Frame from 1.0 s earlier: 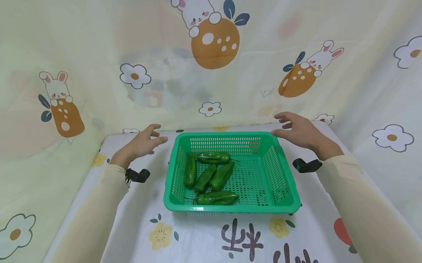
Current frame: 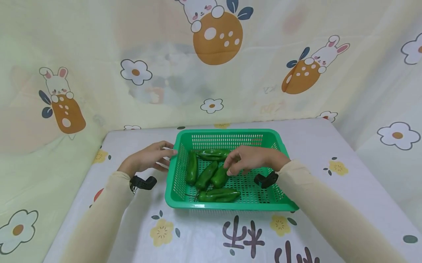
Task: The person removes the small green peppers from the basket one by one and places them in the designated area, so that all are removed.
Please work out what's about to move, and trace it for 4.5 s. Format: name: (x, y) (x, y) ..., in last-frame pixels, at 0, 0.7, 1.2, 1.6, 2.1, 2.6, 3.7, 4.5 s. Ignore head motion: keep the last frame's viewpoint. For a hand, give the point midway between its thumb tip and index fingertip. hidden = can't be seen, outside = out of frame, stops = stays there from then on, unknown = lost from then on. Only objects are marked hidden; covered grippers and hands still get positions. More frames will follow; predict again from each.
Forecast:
green pepper: (218, 195) (218, 195) (218, 196) (219, 196) (219, 197) (219, 197) (240, 185) (248, 185)
left hand: (184, 150) (186, 156) (189, 156) stops
right hand: (233, 170) (224, 184) (226, 190) (226, 193) (227, 193) (227, 194) (247, 181) (257, 180)

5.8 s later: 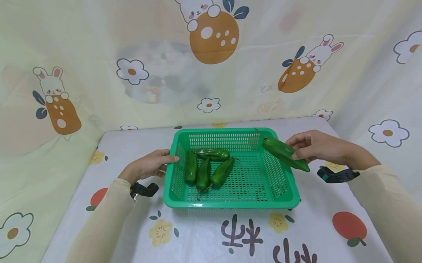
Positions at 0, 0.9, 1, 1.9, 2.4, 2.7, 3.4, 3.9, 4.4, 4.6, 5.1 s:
green pepper: (286, 153) (300, 149) (300, 150) (299, 156) stops
right hand: (292, 153) (307, 148) (307, 149) (306, 156) (304, 158) (303, 158) (306, 157) (297, 135) (260, 127) (246, 130) (227, 141)

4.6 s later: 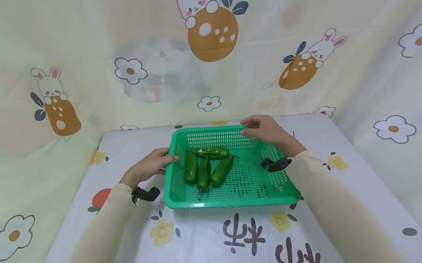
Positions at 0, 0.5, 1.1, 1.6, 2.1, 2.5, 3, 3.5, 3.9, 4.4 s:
green pepper: (211, 153) (211, 153) (212, 154) (213, 155) (218, 154) (226, 149) (244, 139) (259, 134) (275, 129) (297, 130)
right hand: (246, 128) (227, 140) (221, 151) (222, 154) (228, 151) (236, 147) (253, 139) (268, 135) (284, 131) (304, 132)

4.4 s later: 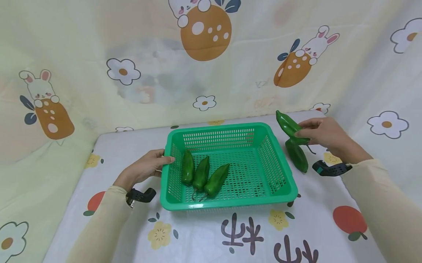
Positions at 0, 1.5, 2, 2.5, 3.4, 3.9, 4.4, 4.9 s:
green pepper: (292, 129) (312, 149) (311, 150) stops
right hand: (299, 130) (320, 150) (319, 152) (318, 153) (296, 126) (246, 140) (226, 158) (223, 167)

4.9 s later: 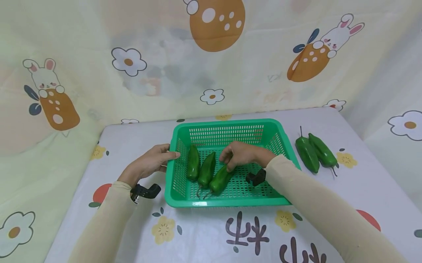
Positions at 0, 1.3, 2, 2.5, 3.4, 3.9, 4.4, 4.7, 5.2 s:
green pepper: (222, 178) (219, 186) (233, 180) (244, 168) (270, 149) (290, 139) (314, 133) (327, 134) (339, 137)
right hand: (230, 164) (231, 179) (244, 169) (256, 158) (285, 143) (307, 136) (330, 133) (342, 135) (353, 138)

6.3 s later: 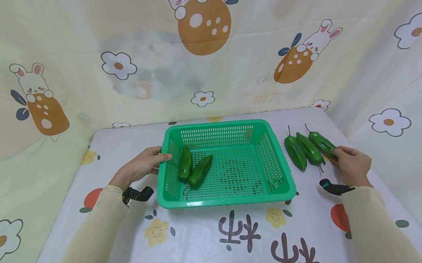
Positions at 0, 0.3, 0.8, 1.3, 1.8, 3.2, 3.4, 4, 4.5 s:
right hand: (336, 147) (334, 147) (336, 149) (336, 138) (286, 122) (214, 154) (214, 156) (210, 164) (210, 165)

